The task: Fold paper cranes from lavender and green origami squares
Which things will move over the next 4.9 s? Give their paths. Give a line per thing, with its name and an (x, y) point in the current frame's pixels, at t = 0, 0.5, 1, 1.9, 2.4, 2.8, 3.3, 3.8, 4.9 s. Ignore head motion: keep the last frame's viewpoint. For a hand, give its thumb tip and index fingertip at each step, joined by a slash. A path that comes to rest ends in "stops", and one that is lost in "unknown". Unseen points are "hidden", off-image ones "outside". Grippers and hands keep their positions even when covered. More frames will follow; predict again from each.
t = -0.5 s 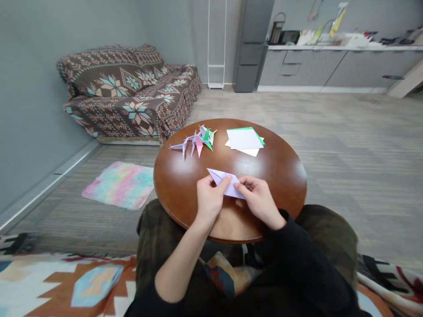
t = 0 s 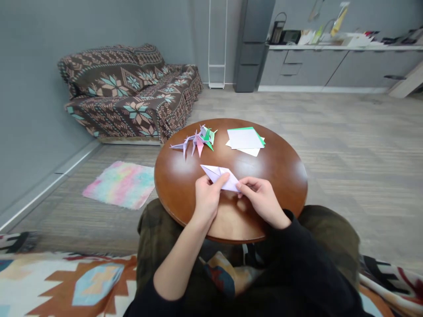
partly folded lavender origami paper: (222, 178) (222, 177) (221, 175) (221, 174) (224, 175) (215, 173) (243, 175) (245, 176) (231, 179)
left hand: (229, 174)/(227, 173) (230, 173)/(227, 175) (235, 175)/(230, 175) (235, 178)/(230, 180) (238, 180)/(235, 182) (225, 172)/(220, 170) (236, 180)/(229, 177) (239, 181)/(236, 180) (221, 179)/(223, 183)
right hand: (235, 183)/(236, 191) (237, 183)/(236, 192) (237, 184)/(237, 187) (235, 186)/(232, 192) (235, 185)/(236, 190) (236, 192)/(235, 193) (246, 179)/(250, 174) (238, 182)/(237, 181) (259, 174)/(256, 173)

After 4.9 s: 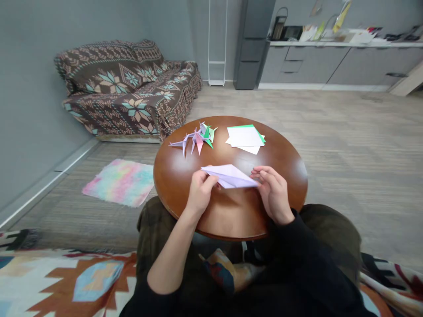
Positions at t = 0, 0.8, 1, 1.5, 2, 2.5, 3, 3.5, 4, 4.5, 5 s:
partly folded lavender origami paper: (231, 177) (237, 195) (236, 198) (236, 192) (238, 198) (239, 197) (241, 195) (236, 183) (241, 174) stops
left hand: (221, 177)/(223, 180) (239, 193)/(236, 196) (240, 195)/(236, 199) (237, 189)/(235, 192) (237, 195)/(239, 197) (232, 195)/(235, 195) (241, 191)/(239, 192) (232, 179)/(230, 179) (238, 183)/(235, 173) (235, 182)/(233, 182) (238, 181)/(233, 182)
right hand: (259, 172)/(256, 171) (245, 189)/(244, 189) (242, 196)/(241, 198) (252, 191)/(250, 194) (243, 195)/(242, 197) (247, 195)/(247, 196) (246, 194)/(244, 195) (247, 184)/(247, 178) (255, 181)/(251, 183) (244, 187)/(245, 183) (243, 182)/(246, 184)

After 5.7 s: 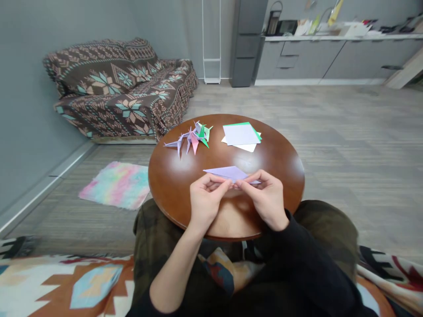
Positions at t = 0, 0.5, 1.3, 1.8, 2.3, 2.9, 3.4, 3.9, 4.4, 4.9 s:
partly folded lavender origami paper: (233, 174) (231, 177) (230, 177) (224, 174) (221, 173) (222, 168) (219, 166) (240, 190) (237, 199) (234, 200)
left hand: (233, 180)/(227, 183) (234, 182)/(235, 174) (234, 181)/(230, 175) (233, 181)/(228, 175) (231, 180)/(229, 176) (228, 178)/(206, 155) (223, 174)/(219, 171) (235, 189)/(233, 184) (232, 182)/(231, 183) (223, 174)/(226, 183)
right hand: (236, 182)/(244, 185) (235, 184)/(242, 178) (241, 182)/(247, 183) (241, 181)/(242, 181) (246, 178)/(252, 177) (234, 188)/(236, 195) (230, 195)/(232, 197) (243, 183)/(247, 176) (234, 191)/(235, 197) (231, 191)/(232, 195)

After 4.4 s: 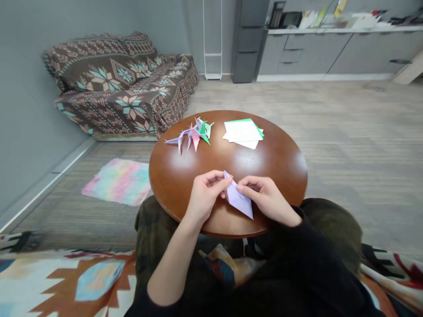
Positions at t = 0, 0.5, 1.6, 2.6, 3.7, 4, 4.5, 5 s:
partly folded lavender origami paper: (239, 196) (236, 198) (235, 194) (229, 188) (232, 177) (226, 171) (241, 178) (238, 173)
left hand: (234, 179)/(233, 180) (224, 171)/(228, 180) (238, 181)/(234, 188) (215, 169)/(217, 176) (228, 173)/(229, 176) (232, 176)/(228, 177) (232, 185)/(231, 180) (231, 181)/(231, 177)
right hand: (236, 188)/(237, 194) (233, 188)/(234, 192) (236, 187)/(237, 191) (232, 189)/(237, 193) (241, 178)/(245, 179) (238, 183)/(242, 179) (240, 190)/(240, 183) (250, 182)/(274, 147)

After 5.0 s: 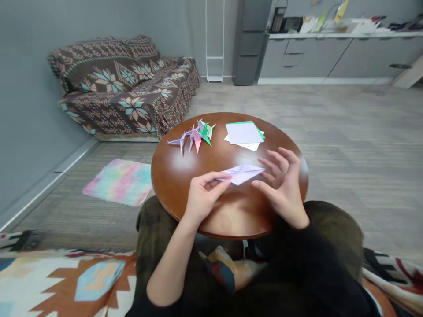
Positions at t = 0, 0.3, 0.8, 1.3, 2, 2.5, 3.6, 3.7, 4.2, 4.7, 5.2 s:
partly folded lavender origami paper: (241, 174) (241, 184) (241, 184) (242, 187) (240, 186) (240, 186) (238, 185) (237, 184) (236, 204) (229, 201) (231, 201)
left hand: (233, 182)/(233, 178) (237, 187)/(237, 186) (238, 187)/(237, 185) (241, 188)/(236, 187) (239, 183)/(227, 179) (240, 182)/(226, 179) (233, 178)/(224, 183) (230, 175)/(224, 182) (246, 199)/(243, 196) (244, 186)/(247, 194) (246, 189)/(246, 192)
right hand: (252, 183)/(276, 149) (241, 195)/(241, 190) (242, 192)/(245, 190) (244, 190)/(249, 194) (242, 191)/(249, 195) (242, 188)/(250, 191) (241, 188)/(244, 187) (238, 188)/(243, 188) (244, 181)/(243, 184) (243, 183)/(243, 187) (247, 179)/(246, 188)

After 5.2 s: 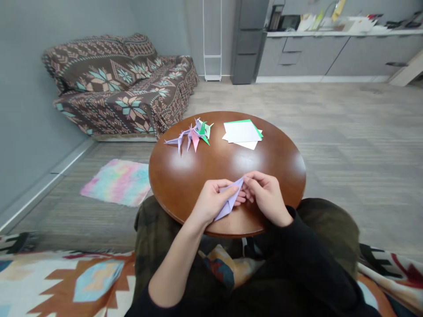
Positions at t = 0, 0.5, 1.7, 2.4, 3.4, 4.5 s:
partly folded lavender origami paper: (229, 200) (231, 198) (233, 199) (231, 201) (231, 210) (235, 181)
left hand: (243, 187)/(244, 191) (244, 186)/(245, 189) (245, 186)/(247, 189) (244, 186)/(245, 191) (247, 186)/(245, 191) (233, 178)/(229, 177)

